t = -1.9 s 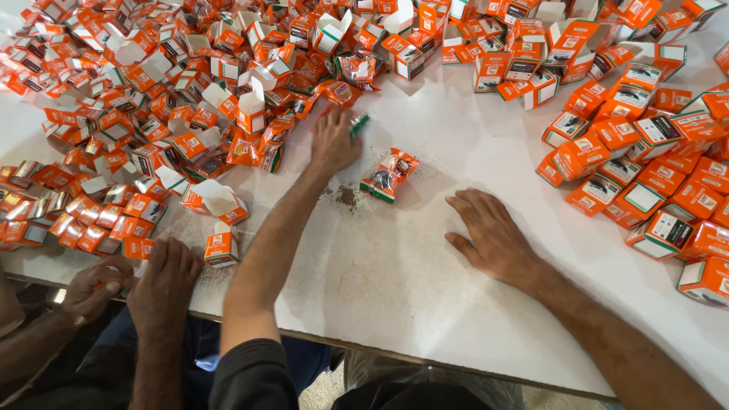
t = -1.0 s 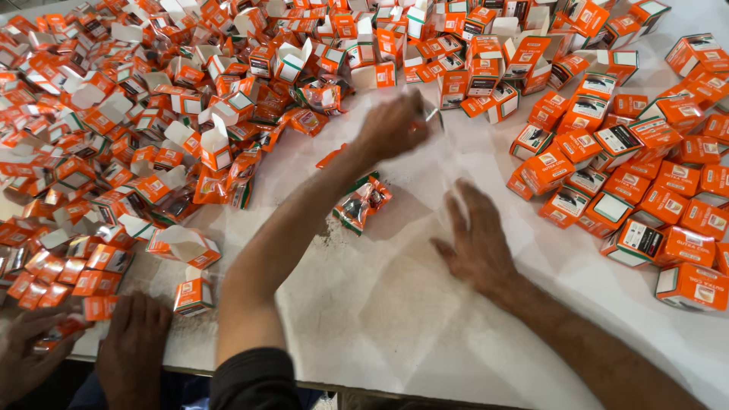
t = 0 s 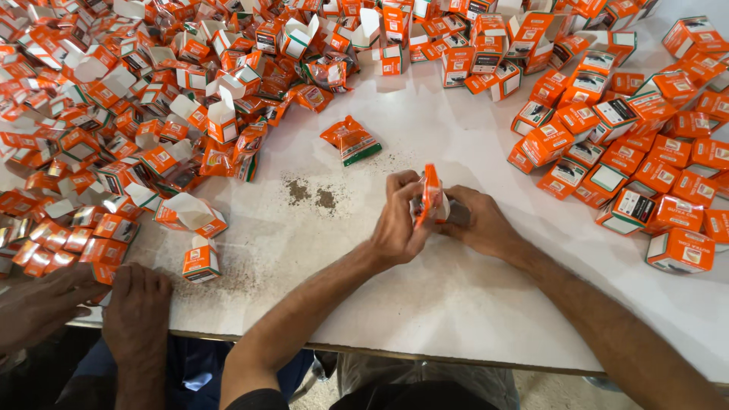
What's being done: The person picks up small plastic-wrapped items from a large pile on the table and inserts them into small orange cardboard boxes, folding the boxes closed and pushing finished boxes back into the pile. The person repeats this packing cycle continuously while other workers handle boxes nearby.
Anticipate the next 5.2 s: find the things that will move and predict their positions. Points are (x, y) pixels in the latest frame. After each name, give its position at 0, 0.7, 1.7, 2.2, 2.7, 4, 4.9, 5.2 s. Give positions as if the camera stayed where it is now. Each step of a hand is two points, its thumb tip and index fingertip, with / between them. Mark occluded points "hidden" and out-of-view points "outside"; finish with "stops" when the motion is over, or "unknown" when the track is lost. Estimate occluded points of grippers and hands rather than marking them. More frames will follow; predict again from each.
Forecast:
small orange cardboard box: (447, 207) (432, 203) (429, 206) (433, 217) (429, 215) (466, 179) stops
small orange cardboard box: hidden hidden hidden hidden hidden (406, 117) (407, 204) (412, 207)
orange and green plastic packet: (351, 140) (351, 140) (351, 140) (351, 140) (351, 140) (351, 140) (336, 184) (359, 213)
left hand: (428, 212)/(423, 185) (429, 211)/(430, 201) (422, 194)/(421, 199) (433, 234)/(441, 206) (430, 225)/(426, 220) (411, 117)/(404, 113) (350, 187)/(344, 163) (392, 213)/(379, 206)
right hand: (435, 230)/(436, 198) (431, 235)/(434, 199) (438, 234)/(436, 204) (440, 233)/(456, 201) (433, 232)/(446, 202) (412, 214)/(424, 174) (406, 224)/(409, 189) (407, 231)/(417, 207)

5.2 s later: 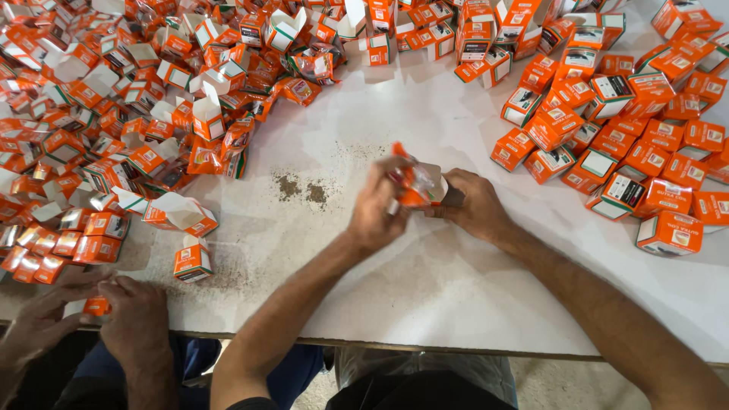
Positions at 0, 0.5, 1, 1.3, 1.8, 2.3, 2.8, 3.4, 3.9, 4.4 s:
small orange cardboard box: (433, 190) (432, 187) (427, 187) (428, 189) (430, 196) (427, 195) (430, 191) (503, 158) stops
small orange cardboard box: hidden hidden hidden hidden hidden hidden hidden hidden (472, 123) (433, 190)
orange and green plastic packet: (410, 180) (425, 182) (424, 190) (421, 187) hidden hidden hidden hidden hidden hidden
left hand: (415, 196)/(401, 188) (433, 200)/(428, 174) (423, 187)/(411, 164) (422, 189)/(425, 187) (424, 188)/(431, 174) (431, 207)/(428, 194) (425, 213)/(423, 202) (432, 159)/(431, 145) (434, 118)/(444, 107) (304, 113)/(301, 81)
right hand: (428, 216)/(438, 190) (427, 218)/(435, 187) (430, 217)/(443, 169) (433, 216)/(432, 185) (431, 214)/(433, 184) (429, 214)/(446, 189) (435, 213)/(433, 200) (469, 183)/(481, 147) (450, 189)/(479, 149) (425, 208)/(433, 172)

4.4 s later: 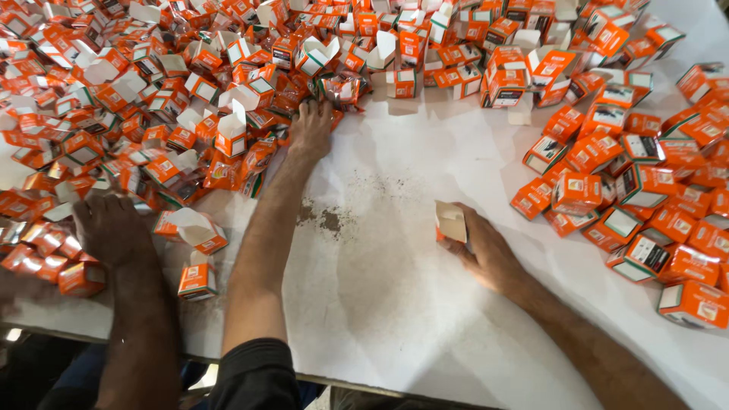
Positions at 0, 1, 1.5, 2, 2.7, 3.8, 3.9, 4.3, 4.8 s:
small orange cardboard box: (451, 223) (455, 226) (449, 222) (442, 221) (446, 228) (530, 201) (537, 199) stops
small orange cardboard box: hidden hidden hidden hidden (341, 141) (341, 141) (341, 141) (443, 232) (441, 230)
orange and green plastic packet: (322, 117) (451, 232) (443, 220) (441, 218) hidden hidden hidden hidden hidden
left hand: (324, 131)/(325, 100) (435, 242)/(448, 209) (439, 217)/(421, 185) (435, 225)/(447, 206) (443, 248)/(449, 219) (404, 203)/(401, 184) (376, 170)/(358, 141) (424, 212)/(435, 200) (350, 143)/(330, 132)
right hand: (441, 241)/(453, 205) (449, 243)/(451, 210) (442, 249)/(453, 212) (444, 246)/(446, 225) (441, 244)/(467, 221) (526, 208)/(549, 184) (519, 207)/(534, 178) (446, 249)/(469, 192) (443, 253)/(448, 214)

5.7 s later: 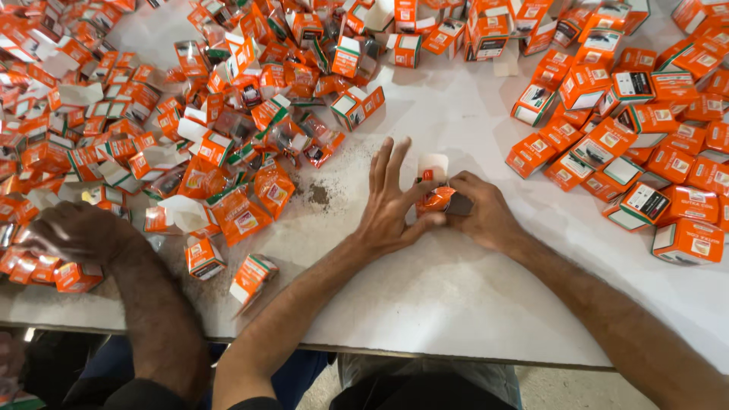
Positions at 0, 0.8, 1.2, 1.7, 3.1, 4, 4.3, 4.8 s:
small orange cardboard box: (437, 189) (429, 192) (430, 193) (434, 198) (495, 109) stops
small orange cardboard box: (358, 106) (358, 106) (358, 106) (358, 106) (432, 189) (447, 204) (444, 199) (434, 197)
orange and green plastic packet: (322, 142) (322, 142) (322, 142) (322, 142) (322, 137) (427, 198) (432, 201) (432, 202)
left hand: (438, 214)/(436, 183) (430, 192)/(422, 176) (429, 189)/(430, 184) (431, 211)/(431, 192) (344, 150)/(321, 120) (447, 202)/(428, 174) (433, 239)/(432, 198) (428, 205)/(429, 194)

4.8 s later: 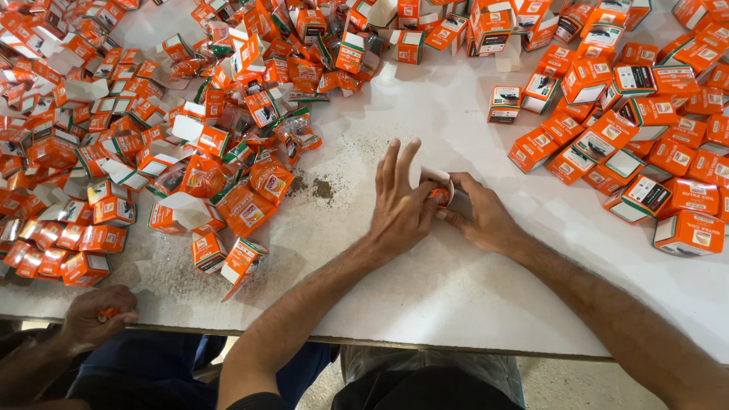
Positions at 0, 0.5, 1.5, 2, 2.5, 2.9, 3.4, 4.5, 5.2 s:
small orange cardboard box: (439, 191) (432, 188) (442, 193) (436, 195) (450, 177) (527, 105) stops
small orange cardboard box: (243, 263) (243, 263) (243, 263) (243, 263) (243, 263) (245, 254) (409, 213) (430, 212) (415, 207)
orange and green plastic packet: (245, 210) (245, 210) (245, 210) (245, 210) (245, 210) (245, 210) (251, 193) (418, 212) (413, 204)
left hand: (433, 200)/(434, 189) (424, 181)/(429, 177) (434, 194)/(443, 177) (435, 207)/(433, 197) (416, 225)/(422, 194) (287, 247)/(277, 218) (271, 215)/(243, 179) (420, 221)/(420, 204) (410, 206)/(413, 197)
right hand: (436, 213)/(445, 179) (440, 213)/(440, 180) (439, 212)/(454, 189) (441, 211)/(449, 183) (467, 193)/(457, 187) (435, 213)/(433, 183) (425, 222)/(435, 171) (421, 235)/(423, 198) (423, 232)/(421, 203)

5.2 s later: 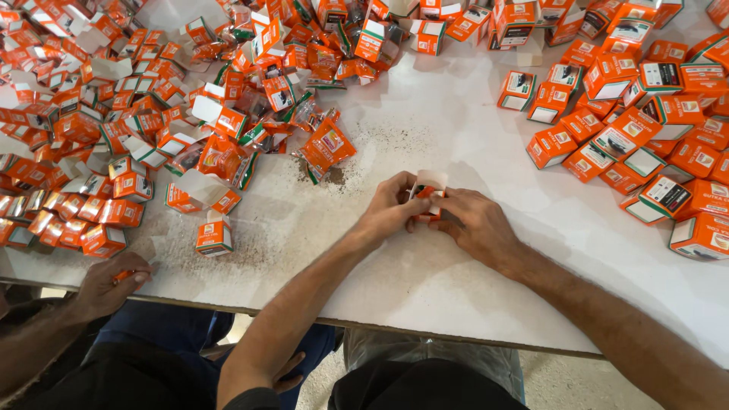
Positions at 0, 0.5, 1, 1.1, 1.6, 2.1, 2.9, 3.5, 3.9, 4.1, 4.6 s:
small orange cardboard box: (428, 199) (429, 201) (430, 206) (430, 206) (483, 152) (499, 114) stops
small orange cardboard box: (279, 92) (279, 92) (279, 92) (279, 92) (279, 92) (273, 85) (435, 188) (439, 185) (439, 187) (443, 187) (434, 184)
orange and green plastic packet: (327, 147) (327, 147) (327, 147) (327, 147) (327, 147) (327, 147) (342, 167) (439, 194) (438, 189) (443, 188) (433, 184)
left hand: (422, 200)/(426, 191) (425, 194)/(428, 182) (426, 215)/(429, 203) (427, 216)/(429, 207) (389, 204)/(390, 182) (304, 94)/(286, 71) (336, 184)/(337, 160) (427, 202)/(424, 191) (443, 201)/(435, 177) (450, 199)/(436, 186) (442, 192)/(420, 156)
right hand: (434, 227)/(434, 198) (432, 226)/(437, 205) (435, 224)/(451, 197) (435, 225)/(448, 198) (477, 170)/(490, 146) (443, 210)/(441, 179) (434, 212)/(447, 171) (447, 213)/(444, 179) (442, 215)/(447, 174) stops

